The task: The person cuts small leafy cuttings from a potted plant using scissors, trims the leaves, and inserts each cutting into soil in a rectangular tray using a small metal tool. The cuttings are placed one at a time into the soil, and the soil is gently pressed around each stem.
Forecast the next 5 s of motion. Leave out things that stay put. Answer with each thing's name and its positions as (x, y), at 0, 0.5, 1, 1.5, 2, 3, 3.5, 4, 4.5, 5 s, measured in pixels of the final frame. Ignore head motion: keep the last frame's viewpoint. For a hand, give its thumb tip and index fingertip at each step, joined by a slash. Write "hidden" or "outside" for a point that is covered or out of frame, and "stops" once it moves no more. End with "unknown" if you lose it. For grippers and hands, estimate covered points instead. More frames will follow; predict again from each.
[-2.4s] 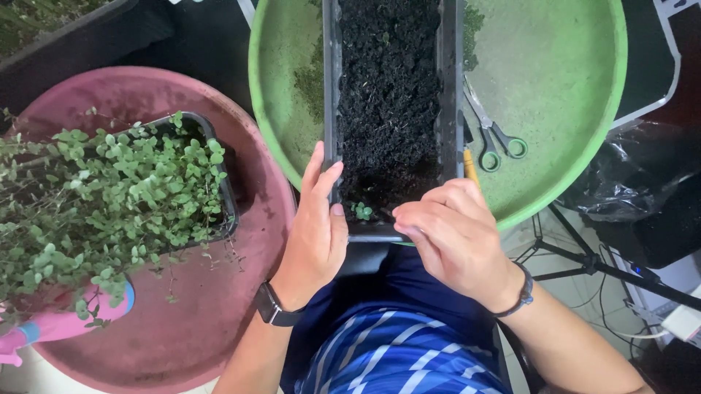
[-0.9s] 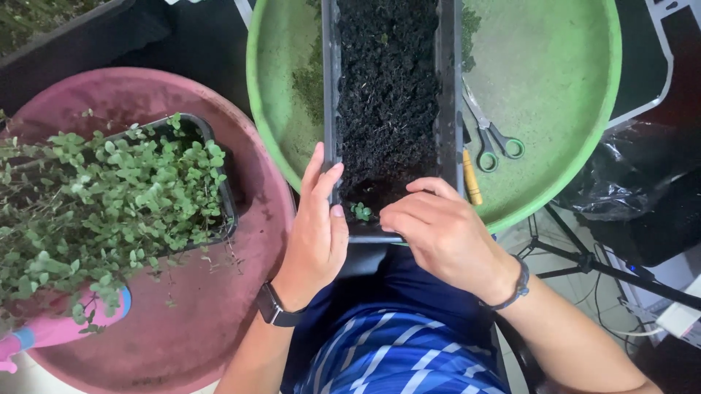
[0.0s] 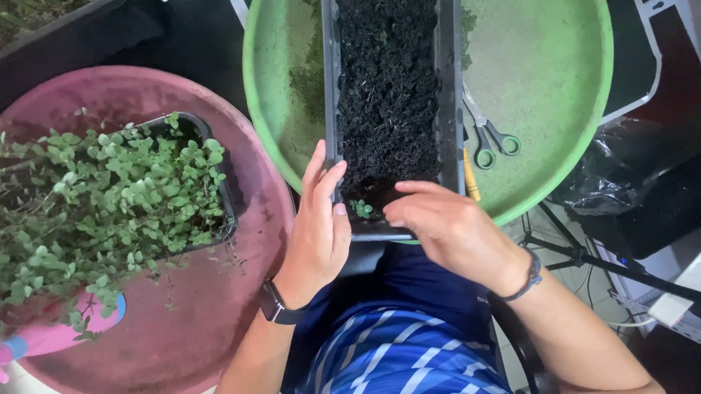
green-handled scissors: (483, 125) (483, 125) (483, 125) (483, 125) (487, 140) (355, 238) (249, 317) (249, 264) (258, 291) (262, 294)
left hand: (335, 204)/(342, 161) (337, 202)/(342, 164) (342, 205)/(336, 162) (308, 273)/(318, 260) (245, 250)/(217, 251) (187, 280)/(183, 278) (191, 284)/(192, 288) (227, 275)/(228, 282) (206, 265)/(203, 277) (199, 264)/(194, 271)
right hand: (398, 214)/(384, 225) (447, 217)/(436, 219) (402, 235)/(404, 181) (548, 163)/(544, 154) (488, 167)/(498, 150) unknown

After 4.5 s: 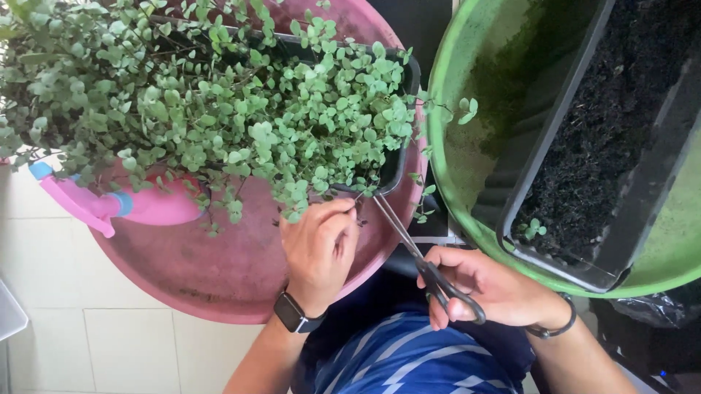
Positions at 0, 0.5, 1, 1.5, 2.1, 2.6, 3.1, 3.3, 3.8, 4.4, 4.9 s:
green-handled scissors: (423, 264) (407, 266) (404, 255) (408, 250) (406, 255) (401, 260) (399, 260) (408, 281) outside (645, 208) (631, 198)
small leafy cutting: hidden hidden hidden hidden hidden hidden (356, 220) (361, 227) (427, 242) (503, 294) (555, 298)
left hand: (353, 211)/(350, 222) (345, 207)/(344, 213) (352, 213)/(349, 228) (353, 216)/(345, 244) (353, 218)/(341, 252) (357, 221)/(342, 256) (355, 225)/(345, 252) (351, 238)/(340, 233) (406, 256)/(414, 236) (486, 282)/(495, 251) (541, 278)/(535, 271)
right hand: (451, 311)/(426, 291) (431, 310)/(416, 291) (415, 298)/(401, 285) (418, 293)/(404, 280) (415, 302)/(403, 286) (406, 303)/(400, 288) (400, 307)/(399, 287) (411, 330)/(411, 303) (671, 319)/outside (634, 231)/(658, 229) (626, 232)/(621, 225)

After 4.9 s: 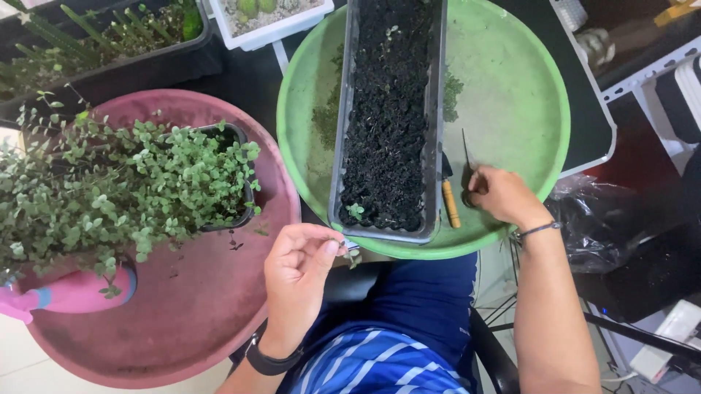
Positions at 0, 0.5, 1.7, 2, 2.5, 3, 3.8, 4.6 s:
small leafy cutting: (350, 253) (395, 274) (410, 250) (421, 225) (430, 209) (394, 206) (375, 207) (377, 213)
thin metal planting tool: hidden hidden hidden hidden hidden (357, 193) (349, 173) (341, 172)
left hand: (334, 241)/(329, 238) (368, 266)/(360, 266) (345, 274)/(340, 297) (357, 246)/(349, 213) (390, 218)/(387, 218) (357, 186)/(358, 190) (343, 165)/(344, 168) (332, 162)/(334, 167)
right hand: (477, 196)/(472, 192) (398, 316)/(411, 251) (424, 253)/(433, 248) (433, 229)/(440, 224) (441, 210)/(443, 208) (405, 205)/(403, 211) (382, 197)/(390, 212) (378, 205)/(390, 220)

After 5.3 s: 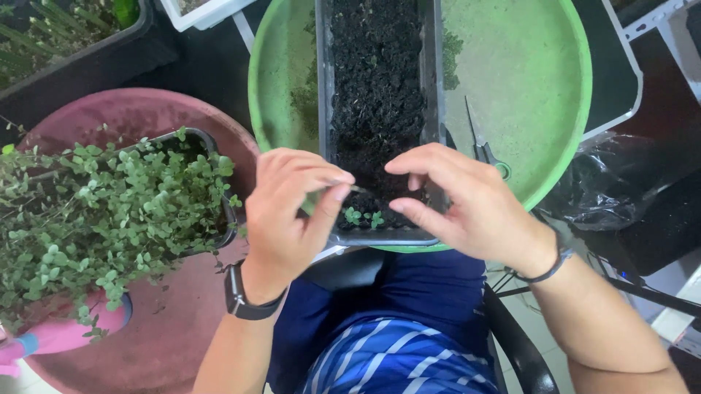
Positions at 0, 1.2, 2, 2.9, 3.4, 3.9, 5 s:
rectangular black soil tray: (380, 104) (382, 98) (404, 106) (404, 114) (404, 113) (404, 84) (404, 84)
thin metal planting tool: (353, 187) (460, 167) (518, 174) (505, 181) (505, 180) (502, 185) (499, 222)
left hand: (343, 181)/(345, 185) (326, 145)/(330, 167) (367, 170)/(373, 182) (375, 175)/(372, 186) (374, 174)/(371, 184) (372, 171)/(371, 183) (374, 168)/(373, 179)
right hand: (392, 209)/(389, 174) (491, 157)/(485, 154) (546, 160)/(540, 155) (511, 178)/(503, 179) (509, 179)/(499, 181) (512, 180)/(501, 179) (509, 218)/(498, 215)

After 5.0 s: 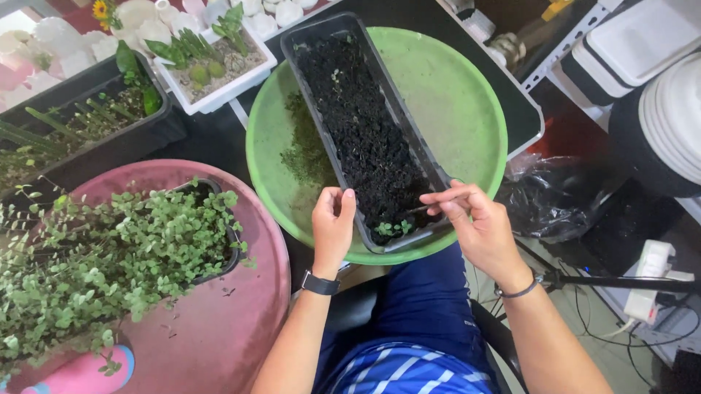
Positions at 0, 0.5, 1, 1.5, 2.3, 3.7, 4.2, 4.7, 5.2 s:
rectangular black soil tray: (361, 128) (363, 131) (352, 138) (374, 137) (370, 137) hidden hidden hidden (376, 129)
thin metal planting tool: (440, 204) (464, 194) (459, 183) (462, 188) (449, 188) (189, 320) (204, 297) (217, 276) (291, 256)
left hand: (348, 191)/(349, 202) (351, 193)/(350, 199) (346, 196)/(347, 209) (355, 195)/(359, 186) (350, 193)/(356, 197) outside outside (198, 367)/(200, 382) (204, 316)/(194, 309)
right hand: (446, 199)/(438, 199) (472, 186)/(469, 187) (484, 163)/(473, 160) (478, 170)/(482, 168) (458, 178)/(452, 175) (187, 318)/(173, 321) (194, 296)/(187, 289) (210, 284)/(211, 275) (286, 261)/(283, 255)

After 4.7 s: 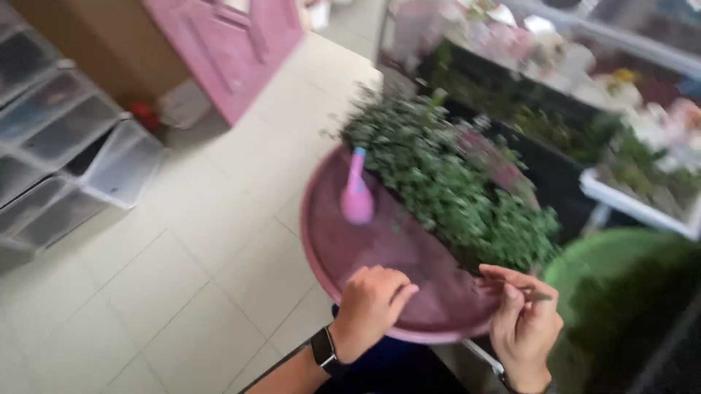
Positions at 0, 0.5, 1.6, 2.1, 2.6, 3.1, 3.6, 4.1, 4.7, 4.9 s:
rectangular black soil tray: hidden outside outside outside outside (695, 377) (672, 369) stops
thin metal planting tool: (517, 289) (582, 360) outside outside outside outside outside outside outside outside
left hand: (416, 289)/(404, 294) (450, 276)/(451, 265) outside/(619, 381) outside/(618, 378) outside/(627, 367) (598, 355)/(613, 338) (601, 347)/(616, 328) (600, 347)/(615, 323) (595, 347)/(608, 322) (596, 347)/(609, 323)
right hand: (511, 287)/(511, 281) (574, 356)/(575, 349) outside outside outside outside outside outside outside outside

